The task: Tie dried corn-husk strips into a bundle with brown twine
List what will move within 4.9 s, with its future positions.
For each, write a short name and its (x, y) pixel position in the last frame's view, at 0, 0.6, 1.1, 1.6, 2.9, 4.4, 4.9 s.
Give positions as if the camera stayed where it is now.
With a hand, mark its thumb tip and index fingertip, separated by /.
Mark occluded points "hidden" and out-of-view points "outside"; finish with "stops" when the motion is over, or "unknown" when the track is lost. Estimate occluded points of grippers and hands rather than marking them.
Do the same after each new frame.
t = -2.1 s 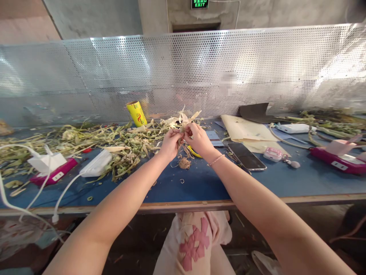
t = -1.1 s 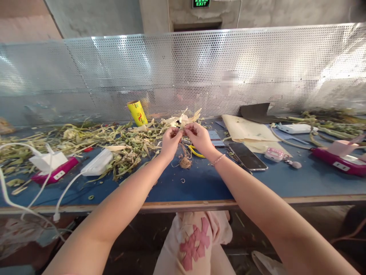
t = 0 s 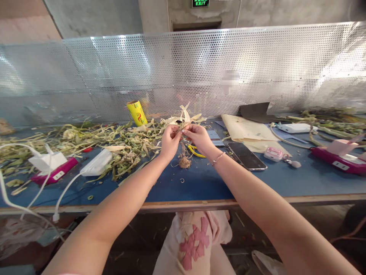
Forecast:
left hand: (184, 131)/(179, 130) (186, 130)/(182, 131) (183, 129)/(181, 131) (181, 126)/(179, 131) (173, 125)/(173, 130) (178, 126)/(171, 129) (180, 127)/(177, 127)
right hand: (182, 131)/(185, 133) (187, 132)/(185, 133) (185, 133)/(186, 132) (182, 135)/(188, 132) (181, 138)/(183, 142) (179, 136)/(185, 141) (182, 134)/(186, 139)

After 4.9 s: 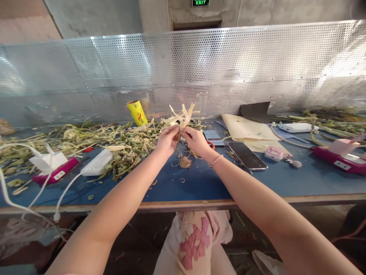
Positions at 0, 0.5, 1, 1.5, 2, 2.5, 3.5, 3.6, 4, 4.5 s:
left hand: (181, 127)/(177, 127) (178, 128)/(175, 129) (176, 128)/(174, 130) (181, 127)/(178, 127) (177, 128)/(176, 131) (172, 128)/(173, 131) (180, 127)/(178, 131) (180, 127)/(179, 131) (175, 130)/(175, 133) (176, 128)/(176, 131)
right hand: (182, 134)/(186, 139) (180, 137)/(184, 141) (178, 141)/(185, 144) (184, 137)/(185, 142) (181, 135)/(184, 140) (180, 137)/(181, 141) (182, 134)/(184, 139) (182, 134)/(183, 139) (178, 136)/(180, 140) (182, 134)/(183, 138)

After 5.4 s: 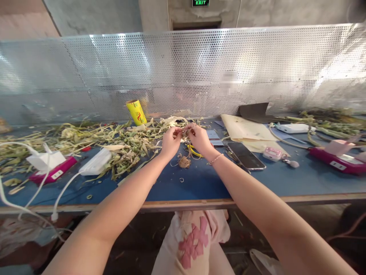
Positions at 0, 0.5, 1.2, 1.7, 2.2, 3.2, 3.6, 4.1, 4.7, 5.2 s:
bundle of dried corn-husk strips: (184, 133) (181, 141) (181, 142) (181, 142) (182, 143) (182, 142) stops
left hand: (181, 133)/(182, 132) (181, 140)/(182, 139) (187, 136)/(183, 139) (183, 134)/(183, 137) (186, 134)/(183, 140) (180, 134)/(181, 137) (181, 133)/(181, 138) (181, 132)/(182, 137) (183, 131)/(184, 134) (182, 131)/(183, 134)

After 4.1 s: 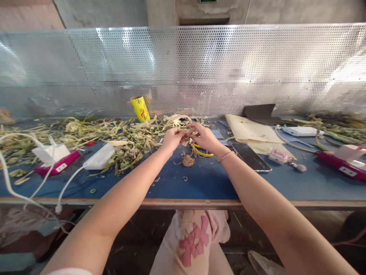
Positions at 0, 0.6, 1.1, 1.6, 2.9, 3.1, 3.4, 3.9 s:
right hand: (192, 136)/(186, 128) (189, 134)/(190, 130) (188, 133)/(187, 137) (188, 133)/(189, 137) (189, 139)/(190, 141) (190, 138)/(190, 139) stops

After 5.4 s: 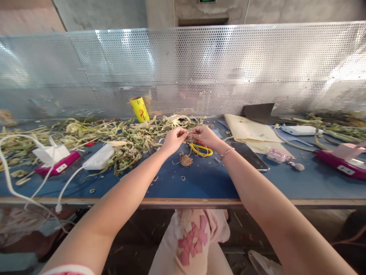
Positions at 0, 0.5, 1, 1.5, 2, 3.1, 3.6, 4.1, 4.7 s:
right hand: (188, 137)/(189, 137) (189, 137)/(190, 138) (189, 135)/(193, 136) (189, 134)/(191, 136) (188, 134)/(190, 137) (189, 134)/(191, 136) (189, 134)/(191, 136) (188, 135)/(191, 135) (189, 132)/(197, 136)

